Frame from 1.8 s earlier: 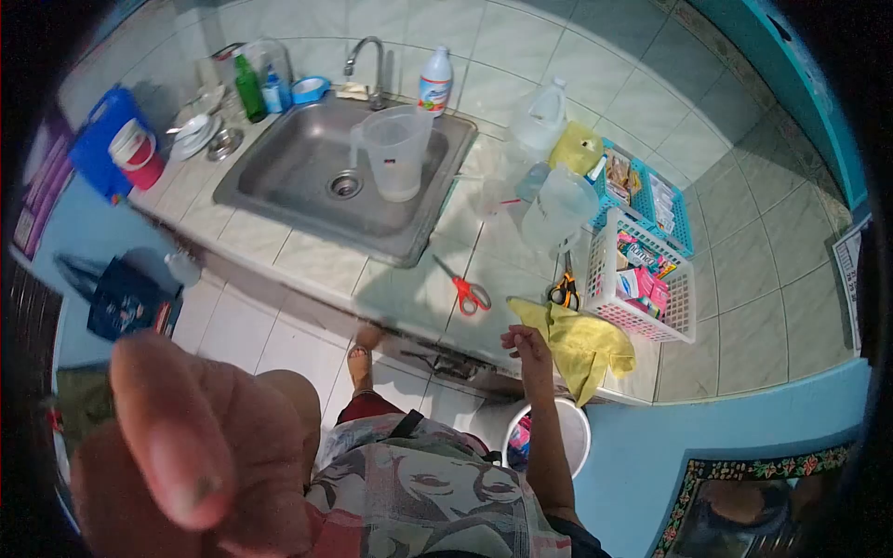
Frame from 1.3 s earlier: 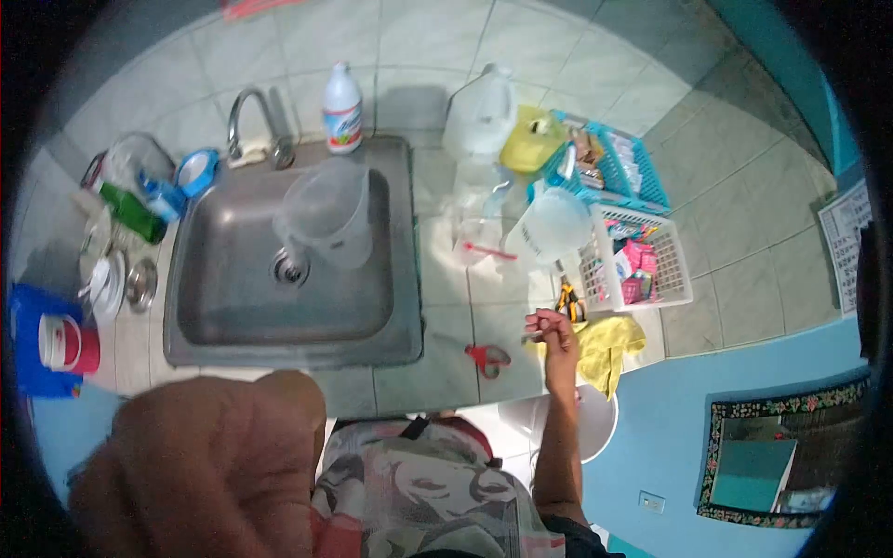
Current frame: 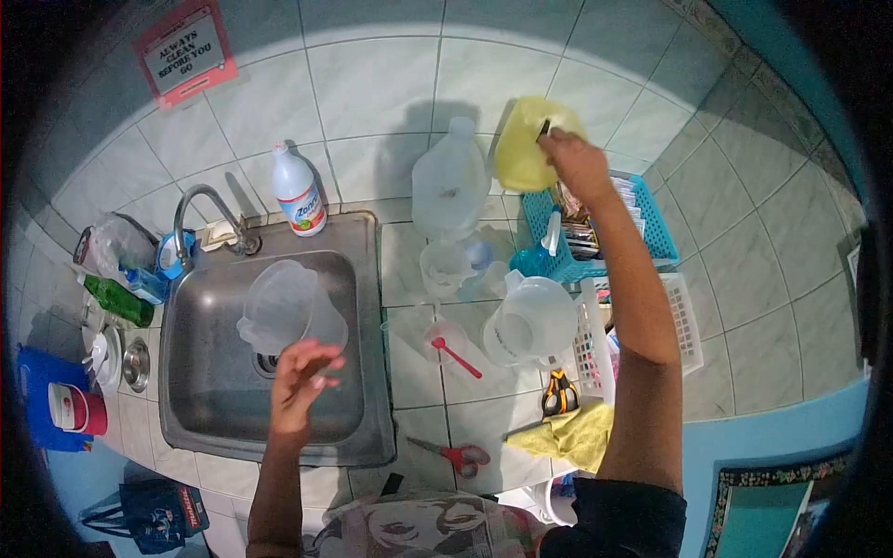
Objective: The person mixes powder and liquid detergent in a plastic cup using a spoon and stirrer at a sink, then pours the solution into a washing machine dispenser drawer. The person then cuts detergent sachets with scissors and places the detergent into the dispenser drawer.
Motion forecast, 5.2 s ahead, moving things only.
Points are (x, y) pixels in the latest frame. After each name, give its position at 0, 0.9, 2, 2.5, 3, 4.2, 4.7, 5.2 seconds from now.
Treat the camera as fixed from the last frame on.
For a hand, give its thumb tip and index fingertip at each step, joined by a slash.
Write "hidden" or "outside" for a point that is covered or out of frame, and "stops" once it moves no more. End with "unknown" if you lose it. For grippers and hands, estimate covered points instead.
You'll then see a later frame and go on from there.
yellow plastic powder container: (533, 144) (342, 402) (355, 393) (362, 414) (354, 404) (341, 393) (334, 391) (337, 382)
black-handled metal spoon: (543, 131) (336, 390) (350, 375) (367, 409) (365, 400) (377, 405) (371, 407) (388, 396)
red plastic stirrer: (456, 357) (456, 357) (439, 355) (468, 343) stops
left hand: (318, 378)/(314, 342) (264, 413)/(308, 388) (286, 382)/(321, 370) (300, 385)/(339, 379) (285, 378)/(327, 367) (279, 373)/(308, 364) (271, 377)/(302, 367) (274, 378)/(296, 369)
right hand: (554, 160)/(544, 147) (373, 489)/(361, 469) (438, 368)/(407, 346) (391, 421)/(379, 409) (396, 437)/(379, 422) (390, 419)/(386, 419) (385, 421)/(382, 421) (389, 412)/(388, 413)

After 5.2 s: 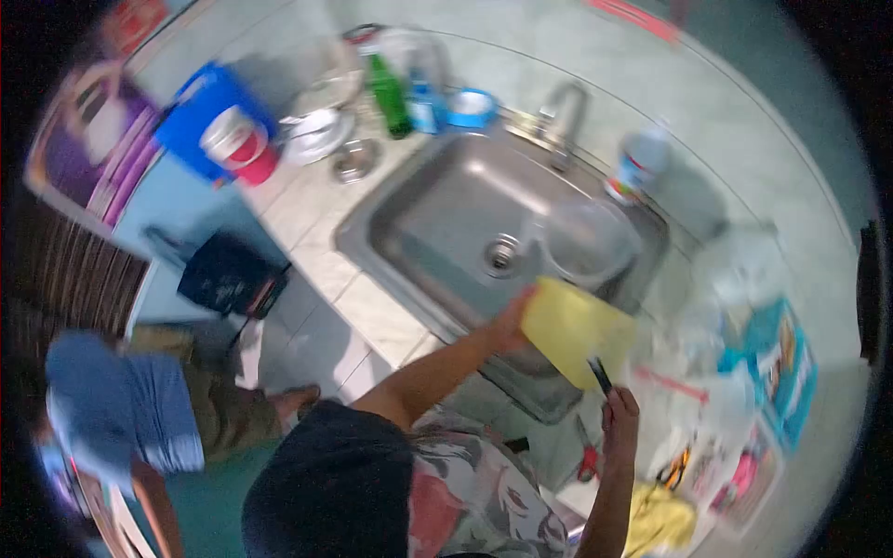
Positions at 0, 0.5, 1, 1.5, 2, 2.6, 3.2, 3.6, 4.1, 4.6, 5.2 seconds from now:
yellow plastic powder container: (576, 332) (572, 330) (574, 333) (584, 338) (585, 336) (589, 353) (582, 345) (584, 341) (587, 337) (588, 338) (633, 316)
black-handled metal spoon: (600, 375) (604, 371) (596, 375) (654, 397) (656, 392) (571, 385) (584, 374) (590, 369) (658, 394) (650, 387) (604, 298)
left hand: (535, 286)/(560, 295) (528, 294)/(551, 295) (535, 284)/(565, 297) (546, 290)/(576, 303) (548, 288)/(578, 301) (566, 295)/(585, 310) (551, 286)/(575, 300) unknown
right hand: (611, 391)/(607, 391) (610, 386)/(605, 386) (630, 406)/(625, 404) (672, 430)/(676, 429) (673, 423)/(681, 419) (596, 397)/(603, 389) (620, 397)/(614, 395) (628, 397)/(622, 397) (680, 423)/(679, 420) (667, 428)/(672, 422) (632, 399)/(646, 370)

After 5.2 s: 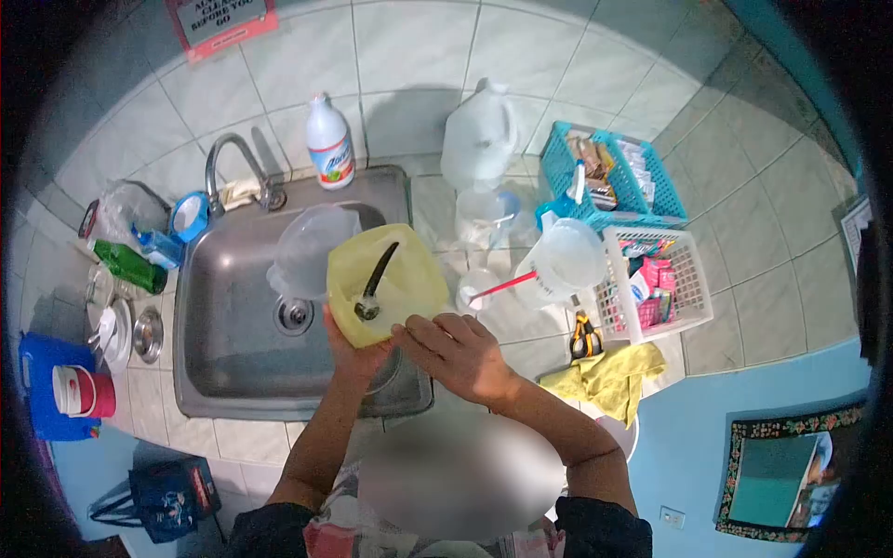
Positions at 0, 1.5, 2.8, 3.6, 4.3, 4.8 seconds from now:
yellow plastic powder container: (385, 283) (539, 154) stops
black-handled metal spoon: (377, 278) hidden (545, 139) stops
large clear plastic pitcher: (310, 251) (325, 259) (374, 261) (408, 253) (413, 250) (413, 247)
left hand: (320, 307)/(362, 281) (299, 312)/(297, 309) (332, 233)/(342, 229) (414, 228)/(394, 239) (434, 229)/(414, 224) (437, 226)/(422, 214)
right hand: (426, 358)/(402, 333) (550, 142)/(545, 132) (518, 300)/(526, 291) (517, 274)/(513, 278) stops

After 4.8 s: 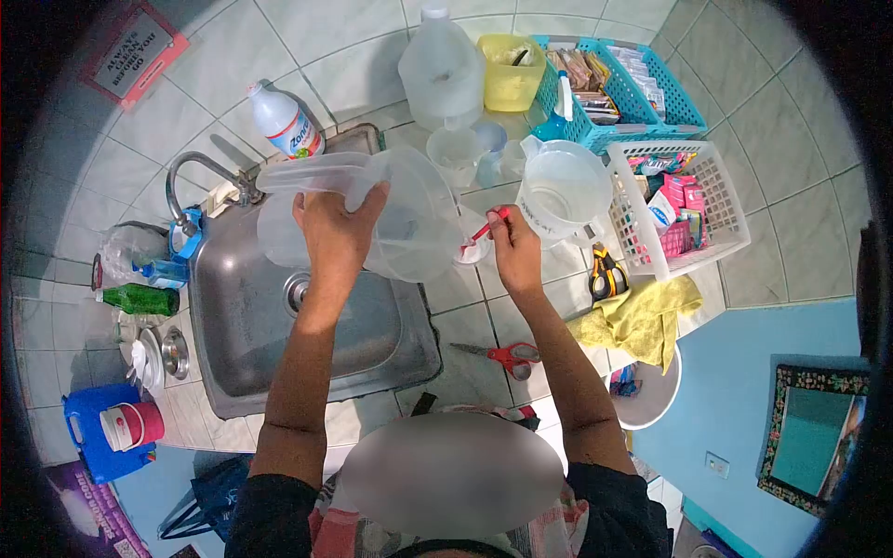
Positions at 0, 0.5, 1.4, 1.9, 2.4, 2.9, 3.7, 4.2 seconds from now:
large clear plastic pitcher: (371, 213) (370, 211) (367, 211) (366, 211) (363, 210) (377, 203) (354, 91) (354, 88)
red plastic stirrer: (483, 232) (481, 233) (474, 248) (476, 244) (479, 245) (487, 240) (472, 244) (478, 240)
left hand: (379, 188)/(361, 178) (383, 187)/(364, 176) (370, 189)/(355, 178) (374, 188)/(358, 177) (379, 186)/(359, 174) (334, 176)/(342, 179) (286, 91)/(303, 85) (287, 91)/(315, 80)
right hand: (494, 215)/(495, 218) (494, 217)/(494, 217) (479, 253)/(475, 249) (481, 244)/(479, 242) (486, 242)/(483, 240) (493, 235)/(491, 231) (480, 242)/(480, 233) (483, 236)/(483, 229)

